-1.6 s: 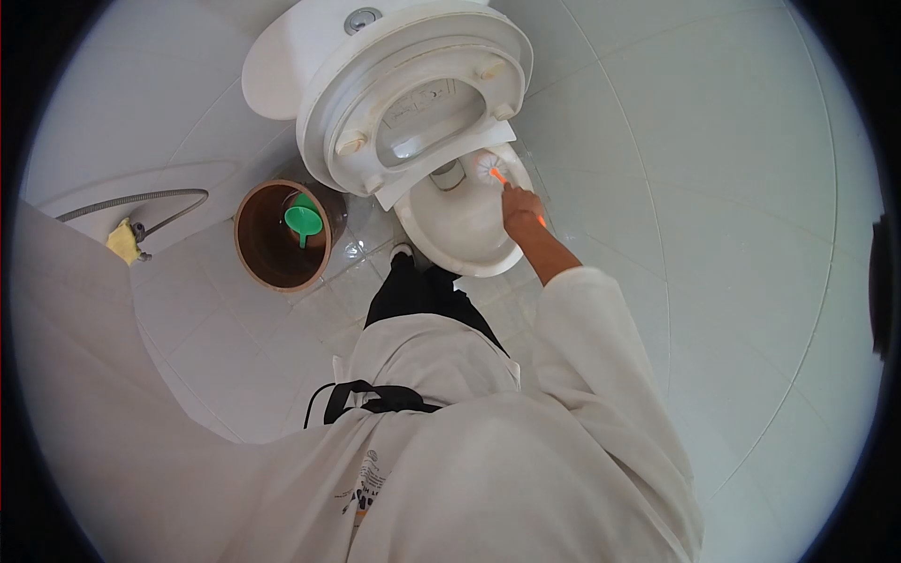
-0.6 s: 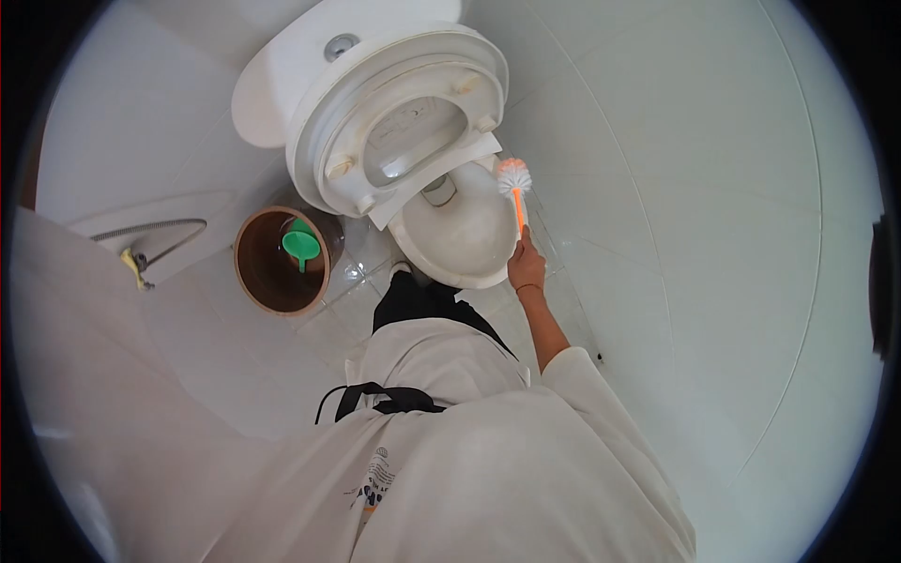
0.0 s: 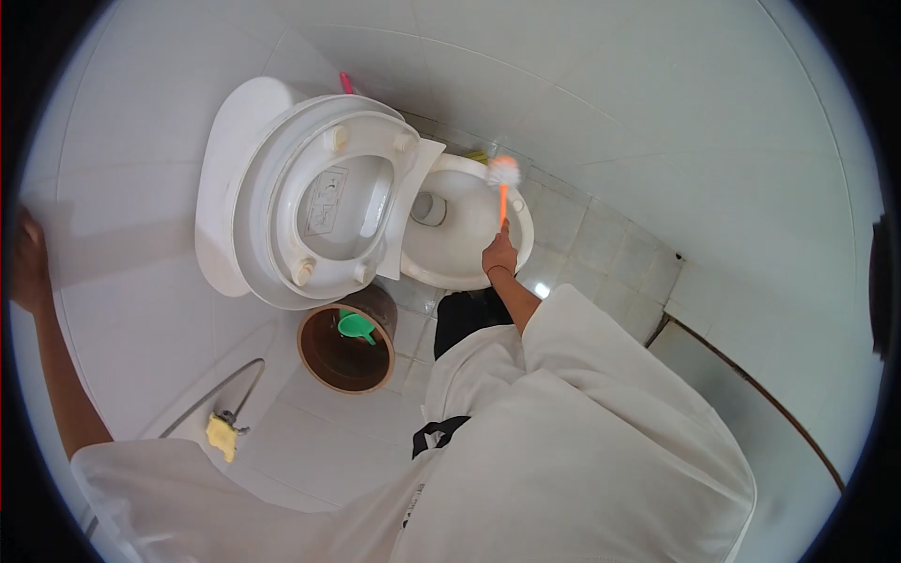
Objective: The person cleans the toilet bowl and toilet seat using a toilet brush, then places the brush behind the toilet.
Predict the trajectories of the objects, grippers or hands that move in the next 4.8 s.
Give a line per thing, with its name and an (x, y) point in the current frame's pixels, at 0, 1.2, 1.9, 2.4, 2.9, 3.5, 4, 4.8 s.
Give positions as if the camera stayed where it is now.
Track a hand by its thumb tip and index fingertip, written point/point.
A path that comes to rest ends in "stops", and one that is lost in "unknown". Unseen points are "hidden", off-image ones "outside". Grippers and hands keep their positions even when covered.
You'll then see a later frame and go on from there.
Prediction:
orange toilet brush with white bristles: (504, 201) (473, 181) (454, 191) (472, 176) (471, 155) (486, 155) (466, 147) (476, 168)
right hand: (495, 239)/(510, 219) (466, 206)/(469, 194) (460, 227)/(465, 205) (486, 195)/(483, 189) (485, 162)/(493, 163) (505, 161)/(509, 157) (490, 158)/(493, 155) (493, 180)/(494, 187)

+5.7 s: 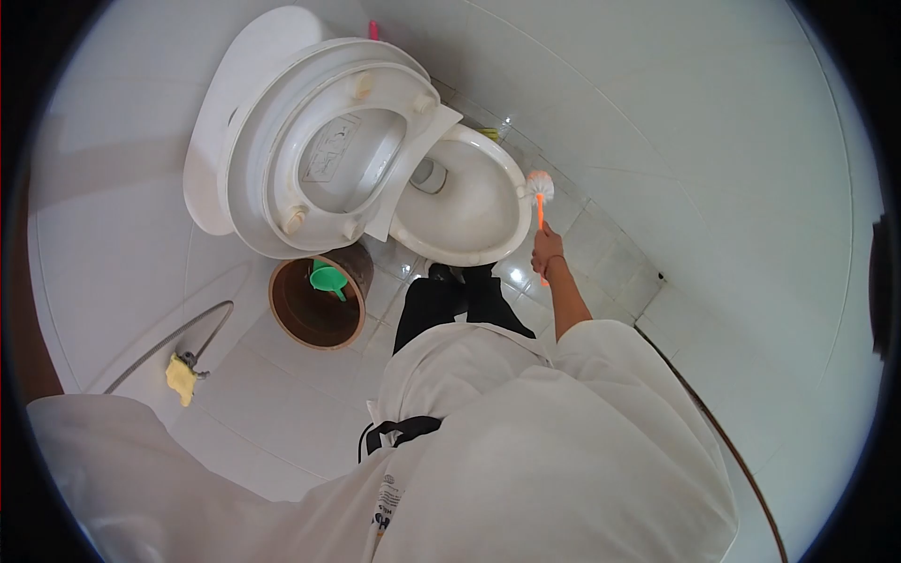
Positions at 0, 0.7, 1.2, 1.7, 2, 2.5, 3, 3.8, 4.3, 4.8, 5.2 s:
orange toilet brush with white bristles: (541, 214) (511, 185) (504, 200) (527, 224) (460, 171) (471, 159) (520, 224) (521, 261) (488, 294) (471, 302) (474, 281)
right hand: (538, 230)/(539, 216) (499, 220)/(510, 201) (471, 230)/(495, 210) (495, 237)/(516, 226) (452, 208)/(467, 189) (462, 185)/(478, 174) (497, 239)/(514, 232) (506, 271)/(516, 262) (476, 299)/(480, 288) (447, 325)/(465, 315) (456, 307)/(471, 290)

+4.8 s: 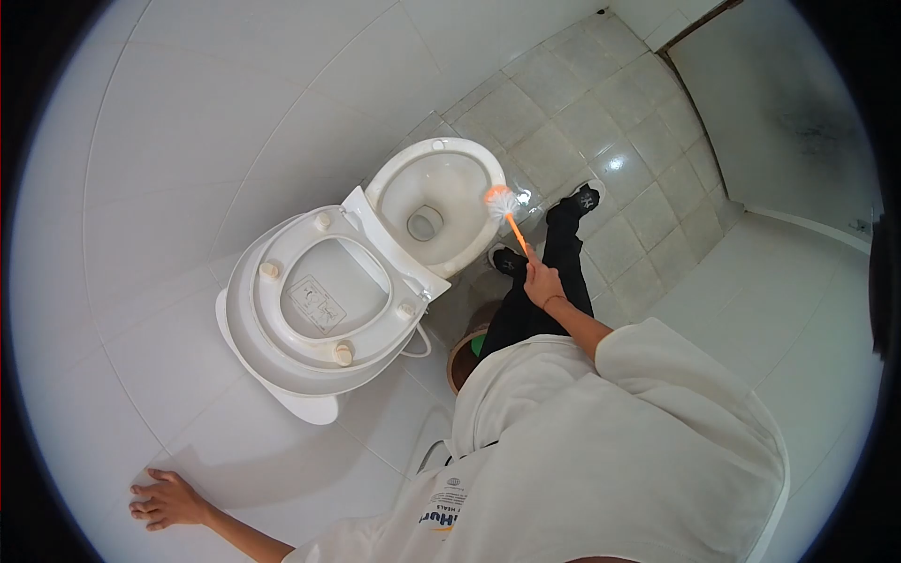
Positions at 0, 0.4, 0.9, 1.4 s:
orange toilet brush with white bristles: (515, 229) (495, 219) (495, 249) (507, 236)
right hand: (529, 264)/(528, 241) (515, 247)/(506, 225) (526, 268)/(512, 246) (538, 255)/(525, 236)

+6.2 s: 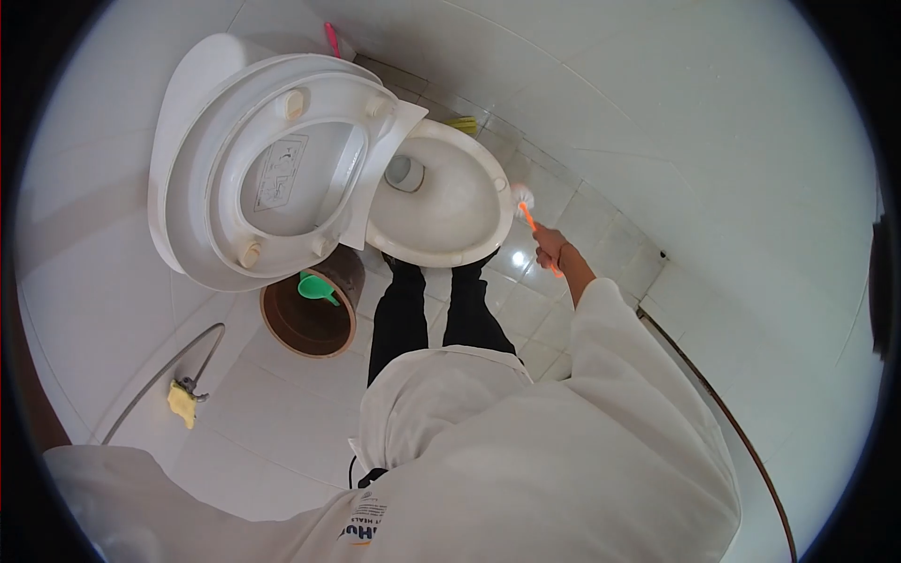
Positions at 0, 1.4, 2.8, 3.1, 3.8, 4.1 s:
orange toilet brush with white bristles: (531, 221) (523, 229) (446, 316) (471, 297) (471, 295) (487, 261)
right hand: (537, 234)/(528, 228) (517, 247)/(522, 230) (429, 325)/(436, 312) (451, 299)/(454, 295) (460, 319)/(470, 313) (510, 287)/(516, 281)

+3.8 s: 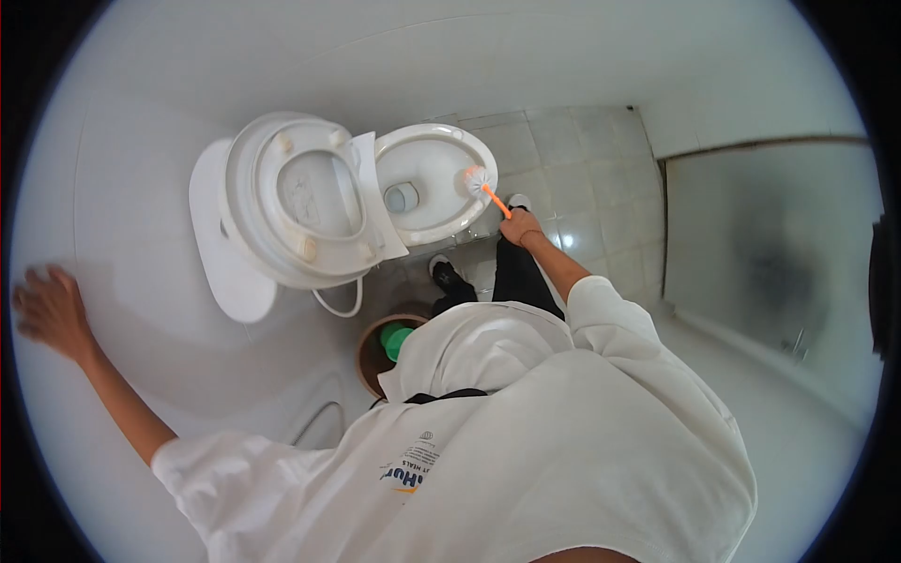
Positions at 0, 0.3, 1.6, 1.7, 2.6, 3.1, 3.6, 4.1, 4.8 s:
orange toilet brush with white bristles: (497, 201) (484, 169) (444, 203) (430, 206) (461, 192) (432, 200) (420, 201) (411, 209) (399, 201)
left hand: (44, 269)/(30, 280) (53, 303)/(46, 274) (60, 257)/(34, 245) unknown
right hand: (505, 223)/(511, 217) (514, 169)/(514, 164) (473, 193)/(457, 195) (457, 202)/(446, 203) (481, 202)/(483, 200) (457, 209)/(459, 208) (441, 214)/(443, 214) (429, 218)/(428, 221) (404, 213)/(410, 219)

